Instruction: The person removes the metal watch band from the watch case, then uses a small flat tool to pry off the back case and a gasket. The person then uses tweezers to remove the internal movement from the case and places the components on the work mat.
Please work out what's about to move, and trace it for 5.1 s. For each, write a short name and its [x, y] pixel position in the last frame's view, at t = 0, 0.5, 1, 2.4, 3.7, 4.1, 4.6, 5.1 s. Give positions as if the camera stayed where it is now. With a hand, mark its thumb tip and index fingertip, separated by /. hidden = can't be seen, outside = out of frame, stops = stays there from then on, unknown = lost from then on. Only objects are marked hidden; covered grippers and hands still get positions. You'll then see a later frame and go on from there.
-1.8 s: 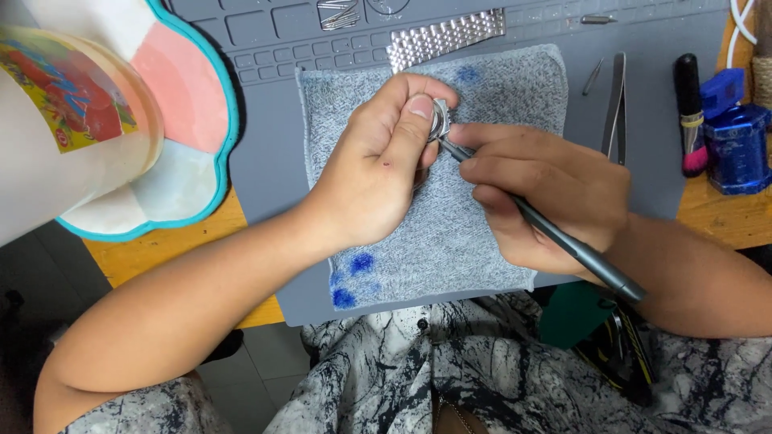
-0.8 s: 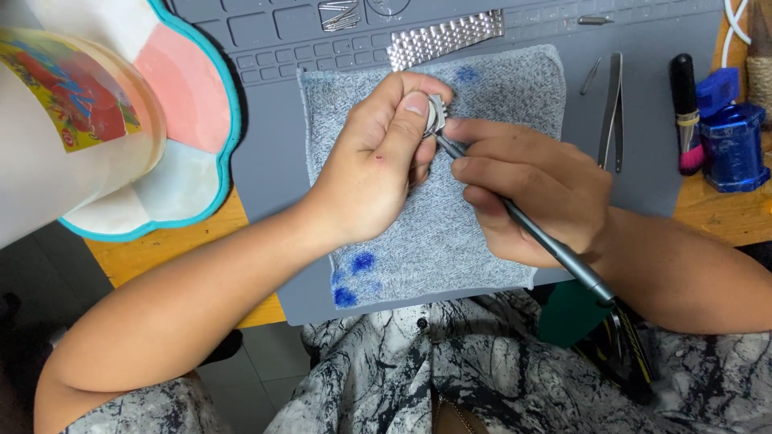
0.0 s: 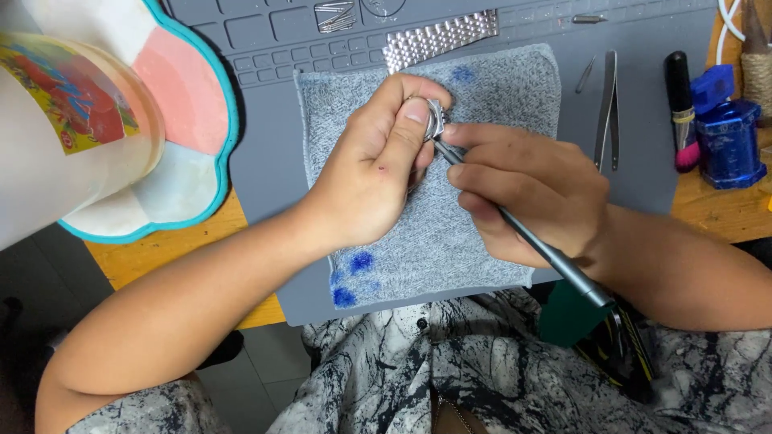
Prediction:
silver watch case: [432, 119] [437, 121] [432, 115] [459, 128] [463, 130] [462, 131] [449, 132] [448, 134]
dark gray flat-tip screwdriver: [521, 225] [527, 225] [522, 221] [621, 214] [626, 220] [616, 226] [618, 214] [606, 229]
left hand: [422, 106]/[449, 107] [426, 111]/[450, 108] [419, 100]/[448, 104] [451, 158]/[490, 102] [453, 170]/[487, 94] [455, 173]/[488, 96] [460, 165]/[467, 97] [461, 168]/[465, 96]
right hand: [467, 198]/[458, 178] [469, 196]/[462, 178] [468, 193]/[459, 174] [599, 191]/[543, 174] [594, 218]/[545, 187] [566, 219]/[530, 189] [539, 183]/[512, 177] [548, 198]/[516, 184]

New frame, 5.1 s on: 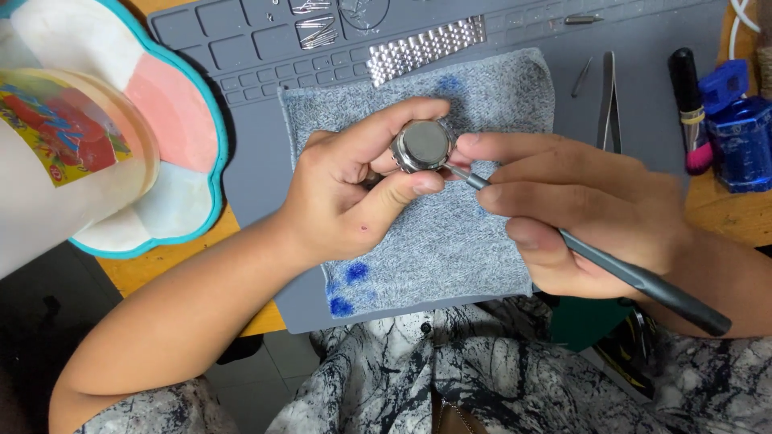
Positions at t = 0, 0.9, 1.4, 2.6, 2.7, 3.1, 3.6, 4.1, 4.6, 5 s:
silver watch case: [422, 146] [423, 152] [430, 161] [427, 147] [425, 151] [426, 146] [431, 143] [435, 162] [438, 166] [433, 138]
dark gray flat-tip screwdriver: [584, 247] [569, 263] [597, 253] [607, 236] [607, 234] [603, 232] [639, 224] [507, 170] [546, 140] [546, 140]
round metal case back: [425, 142] [425, 150] [429, 157] [428, 146] [426, 148] [428, 143] [431, 141] [442, 160] [473, 131] [490, 129]
white plastic movement ring: hidden hidden hidden hidden hidden hidden hidden hidden [439, 165] [434, 138]
left hand: [436, 181]/[439, 105] [437, 188]/[435, 109] [430, 191]/[448, 115] [435, 182]/[448, 113] [433, 182]/[445, 116] [429, 176]/[446, 116] [437, 181]/[452, 104] [440, 197]/[458, 114] [445, 198]/[453, 128] [438, 171]/[449, 98]
right hand: [522, 214]/[492, 197] [521, 249]/[492, 212] [552, 234]/[506, 207] [539, 215]/[525, 196] [545, 210]/[531, 194] [540, 208]/[529, 194] [623, 218]/[563, 183] [468, 186]/[461, 173] [494, 118]/[494, 112] [513, 113]/[502, 115]

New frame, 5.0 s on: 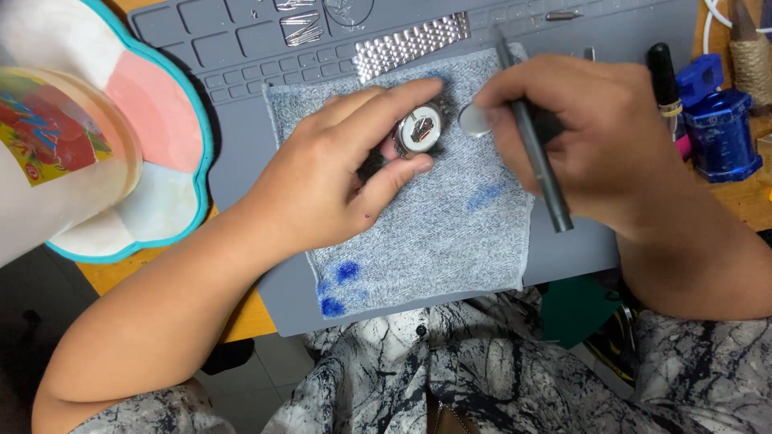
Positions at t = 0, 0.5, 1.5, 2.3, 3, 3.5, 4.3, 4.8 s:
silver watch case: [420, 129] [418, 145] hidden hidden hidden hidden hidden hidden
dark gray flat-tip screwdriver: [530, 129] [519, 119] [612, 167] [587, 218] [568, 130] [611, 211] [601, 209] [590, 221]
round metal case back: [475, 119] [465, 118] [429, 136] [422, 142] [429, 143] [426, 146] stops
white plastic movement ring: [421, 129] [418, 145] hidden hidden hidden hidden hidden hidden
left hand: [425, 162]/[434, 89] [420, 174]/[441, 112] [419, 150]/[422, 144] [414, 157]/[415, 147] [422, 160]/[421, 154] [422, 160]/[416, 158] [423, 164]/[418, 164] [420, 160]/[411, 165]
right hand: [497, 103]/[487, 105] [488, 102]/[480, 102] [563, 175]/[533, 107] [521, 215]/[502, 171] [486, 163]/[507, 110] [546, 209]/[509, 154] [510, 201]/[502, 166] [505, 207]/[489, 185]

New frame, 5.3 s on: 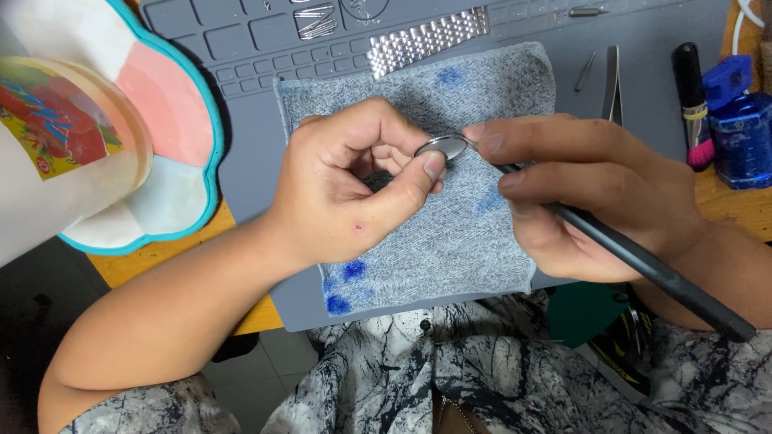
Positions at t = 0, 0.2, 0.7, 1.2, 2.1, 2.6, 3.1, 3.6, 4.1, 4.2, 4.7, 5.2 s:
dark gray flat-tip screwdriver: [607, 239] [617, 230] [623, 215] [579, 201] [587, 199] [621, 175] [718, 106] [535, 159] [602, 137] [559, 126] [480, 127] [511, 38]
round metal case back: [442, 148] [440, 147] [443, 150] [461, 183] [426, 143] [402, 103] [385, 76] [427, 130] [432, 115] [432, 115] [437, 109] [467, 48]
thin black gasket ring: hidden hidden hidden [473, 181] [502, 138] [520, 111] hidden hidden hidden hidden hidden hidden
left hand: [437, 162]/[431, 165] [438, 161]/[431, 163] [443, 164]/[434, 162] [460, 192]/[456, 183] [433, 153]/[439, 142] [403, 104]/[394, 95] [383, 79]/[363, 72] [415, 125]/[433, 68] [407, 138]/[413, 111] [437, 169]/[405, 136] [443, 192]/[396, 161] [442, 196]/[397, 152]
right hand: [522, 219]/[506, 187] [518, 213]/[509, 184] [520, 171]/[526, 162] [484, 184]/[483, 168] [498, 165]/[498, 155] [535, 136]/[537, 126] [632, 48]/[627, 86] [480, 121]/[469, 93] [561, 131]/[527, 108] [502, 120]/[492, 95] [433, 133]/[434, 113] [487, 21]/outside

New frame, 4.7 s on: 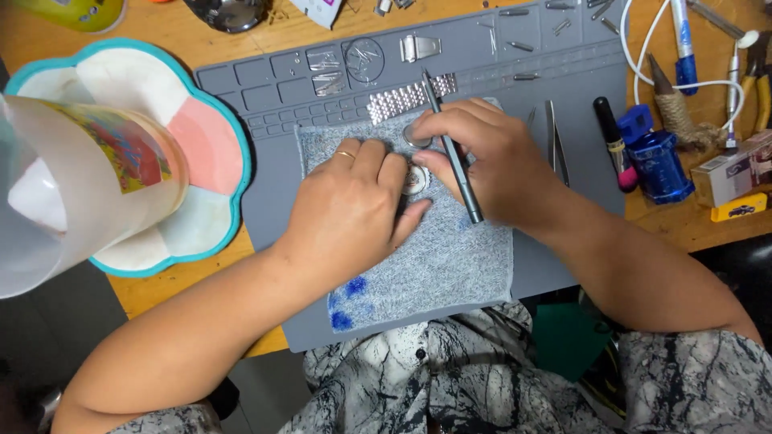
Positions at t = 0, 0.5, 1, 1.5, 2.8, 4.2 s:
silver watch case: [414, 180] [412, 178] [415, 164] [415, 153] [414, 140] [415, 162]
dark gray flat-tip screwdriver: [451, 147] [466, 87] [517, 140] [513, 113] [483, 140] [491, 191]
round metal case back: [419, 135] [437, 93] [454, 51] stops
white plastic movement ring: [414, 180] [411, 178] [414, 164] [414, 157] [426, 167] [449, 132]
left hand: [426, 201]/[389, 175] [425, 205]/[388, 169] [418, 181]/[401, 146] [417, 164]/[404, 134] [423, 162]/[422, 155] [418, 184]/[408, 135]
right hand: [416, 153]/[416, 137] [450, 74]/[442, 60] [461, 146]/[465, 141] [457, 136]/[462, 140] [438, 165]/[446, 142] [511, 204]/[478, 185]

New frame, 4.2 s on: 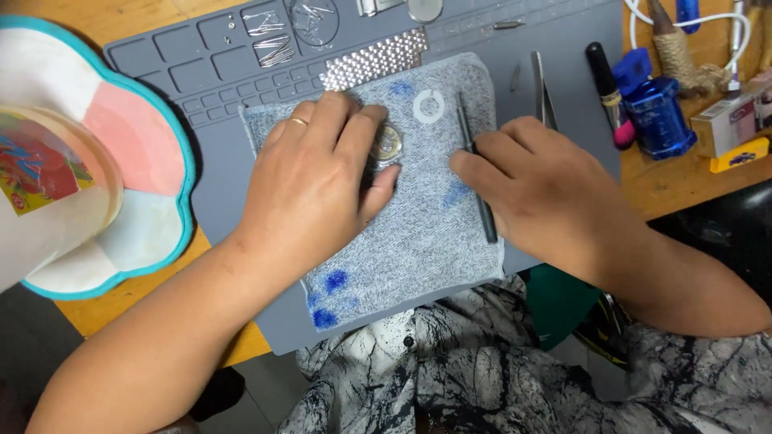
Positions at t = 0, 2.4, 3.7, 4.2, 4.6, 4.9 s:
silver watch case: [386, 142] [365, 129] stops
dark gray flat-tip screwdriver: [475, 169] [470, 149] stops
round metal case back: [425, 7] [425, 7] hidden [277, 145] [278, 135] [278, 135]
metal tweezers: [543, 92] [456, 18] [449, 28] [273, 208] [311, 227] [450, 13]
left hand: [392, 167]/[374, 112] [406, 217]/[374, 205] [399, 201]/[376, 212] [408, 261]/[409, 274] [410, 277]/[408, 294] [415, 267]/[404, 279]
right hand: [498, 179]/[460, 162] [452, 14]/[444, 13] [437, 12]/[440, 12] [298, 211]/[294, 202] [339, 226]/[323, 216] [444, 13]/outside

